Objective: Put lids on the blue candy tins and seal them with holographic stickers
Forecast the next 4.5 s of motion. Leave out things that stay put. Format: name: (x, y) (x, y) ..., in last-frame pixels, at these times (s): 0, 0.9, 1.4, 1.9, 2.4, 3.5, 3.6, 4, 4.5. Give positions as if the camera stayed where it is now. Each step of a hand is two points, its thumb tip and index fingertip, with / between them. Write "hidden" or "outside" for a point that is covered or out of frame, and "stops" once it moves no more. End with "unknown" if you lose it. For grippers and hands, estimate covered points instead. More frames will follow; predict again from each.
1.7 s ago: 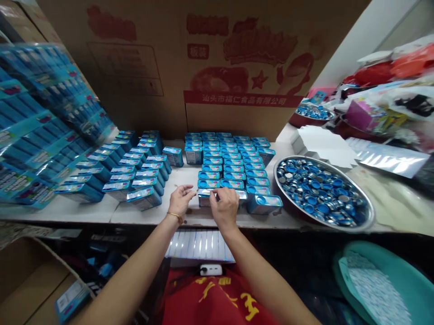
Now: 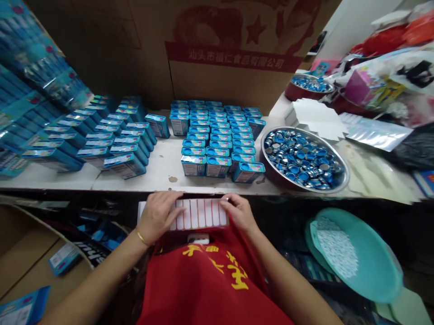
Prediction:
holographic sticker sheet with long row of labels: (190, 215) (179, 204) (178, 197) (181, 194) (185, 190) (176, 190) (176, 190) (182, 203) (178, 201)
left hand: (184, 212)/(183, 200) (181, 179)/(178, 184) (182, 169)/(178, 177) (183, 165)/(180, 173) (181, 163)/(184, 164) (179, 149)/(179, 146) (180, 151)/(178, 148) (179, 199)/(182, 188) (180, 187)/(176, 195)
right hand: (223, 202)/(222, 203) (203, 177)/(197, 174) (193, 176)/(184, 168) (193, 172)/(186, 164) (198, 142)/(198, 146) (196, 149)/(196, 152) (197, 148)/(196, 148) (192, 179)/(191, 175) (201, 190)/(192, 184)

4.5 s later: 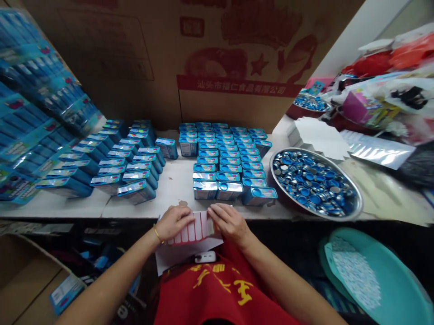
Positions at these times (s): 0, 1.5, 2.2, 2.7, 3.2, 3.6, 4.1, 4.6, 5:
holographic sticker sheet with long row of labels: (192, 231) (189, 209) (189, 209) (189, 209) (184, 218) (189, 219) (194, 210) (188, 192) (188, 192)
holographic sticker strip: hidden (194, 163) (198, 168) (200, 168) stops
holographic sticker strip: hidden hidden hidden hidden hidden hidden (210, 180) (200, 161) (201, 159)
left hand: (195, 217)/(190, 224) (187, 163)/(189, 168) (190, 163)/(190, 171) (192, 166)/(190, 173) (184, 167)/(183, 178) (199, 202)/(196, 207) (199, 189)/(194, 194) (193, 161)/(194, 162) (195, 158)/(194, 155)
right hand: (216, 220)/(206, 213) (202, 156)/(200, 158) (208, 163)/(206, 165) (209, 165)/(208, 164) (205, 210)/(203, 203) (207, 201)/(201, 197) (215, 175)/(211, 179) (207, 158)/(206, 160) (210, 156)/(208, 159)

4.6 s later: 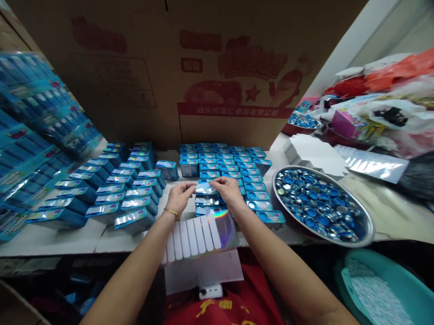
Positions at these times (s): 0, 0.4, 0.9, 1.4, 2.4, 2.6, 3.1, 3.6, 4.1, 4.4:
holographic sticker sheet with long row of labels: (198, 239) (198, 239) (198, 239) (215, 270) (198, 266) (198, 266) (198, 266) (198, 266) (209, 269) (197, 275)
holographic sticker strip: hidden hidden hidden hidden (210, 195) (203, 190) (204, 173) (206, 172) (211, 174) (211, 174)
left hand: (196, 185)/(197, 185) (198, 180)/(196, 177) (199, 189)/(197, 193) (218, 270)/(215, 251) (210, 227)/(206, 221) (200, 199)/(193, 188) (198, 170)/(195, 167) (200, 176)/(199, 172) (205, 260)/(209, 251) (208, 277)/(213, 259)
right hand: (211, 182)/(210, 184) (212, 179)/(211, 181) (221, 184)/(213, 181) (224, 266)/(222, 260) (220, 188)/(218, 191) (215, 185)/(214, 187) (212, 170)/(210, 170) (214, 174)/(211, 175) (234, 256)/(236, 256) (228, 269)/(230, 255)

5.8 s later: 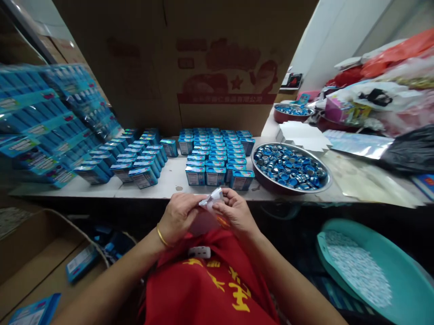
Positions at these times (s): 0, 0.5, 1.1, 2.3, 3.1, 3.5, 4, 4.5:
holographic sticker sheet with long row of labels: (203, 212) (214, 215) (221, 210) (303, 274) hidden hidden hidden hidden
holographic sticker strip: hidden hidden hidden (246, 201) (190, 144) (195, 139) (196, 142) (199, 139)
left hand: (203, 209)/(208, 200) (215, 196)/(217, 201) (222, 192)/(223, 197) (249, 221)/(248, 200) (186, 143)/(186, 143) (191, 140)/(190, 140) (192, 142)/(190, 141) (183, 145)/(185, 143)
right hand: (214, 205)/(217, 195) (231, 195)/(225, 190) (239, 197)/(231, 186) (258, 191)/(256, 193) (197, 141)/(198, 143) (202, 137)/(201, 139) (202, 140)/(203, 141) (207, 139)/(202, 139)

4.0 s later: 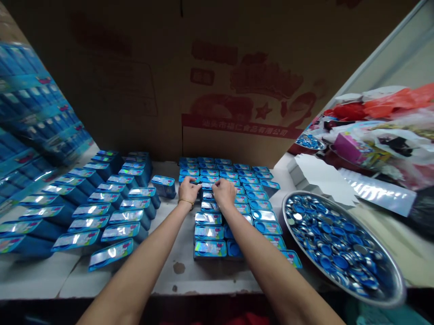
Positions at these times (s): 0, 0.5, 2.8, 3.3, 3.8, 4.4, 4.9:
holographic sticker sheet with few labels: (377, 192) (377, 192) hidden outside (357, 294) outside (271, 304)
left hand: (201, 185)/(196, 181) (190, 194)/(192, 187) unknown
right hand: (217, 185)/(216, 185) (227, 191)/(218, 187) unknown

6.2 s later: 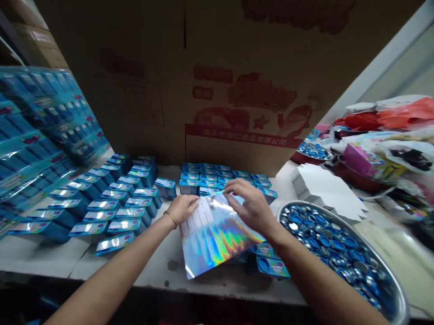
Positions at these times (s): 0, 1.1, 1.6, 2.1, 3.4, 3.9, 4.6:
holographic sticker strip: (218, 196) (183, 180) (182, 182) (184, 182) (188, 183) stops
holographic sticker strip: hidden hidden hidden hidden (213, 190) (189, 178) (184, 174)
left hand: (200, 204)/(203, 200) (175, 177)/(177, 172) (175, 181)/(175, 175) (177, 182)/(177, 177) (202, 199)/(202, 200) (188, 182)/(184, 174) (180, 170)/(182, 170)
right hand: (227, 196)/(222, 198) (192, 180)/(190, 180) (191, 180)/(190, 180) (192, 181)/(192, 181) (217, 185)/(214, 189) (197, 175)/(196, 177) (188, 170)/(187, 172)

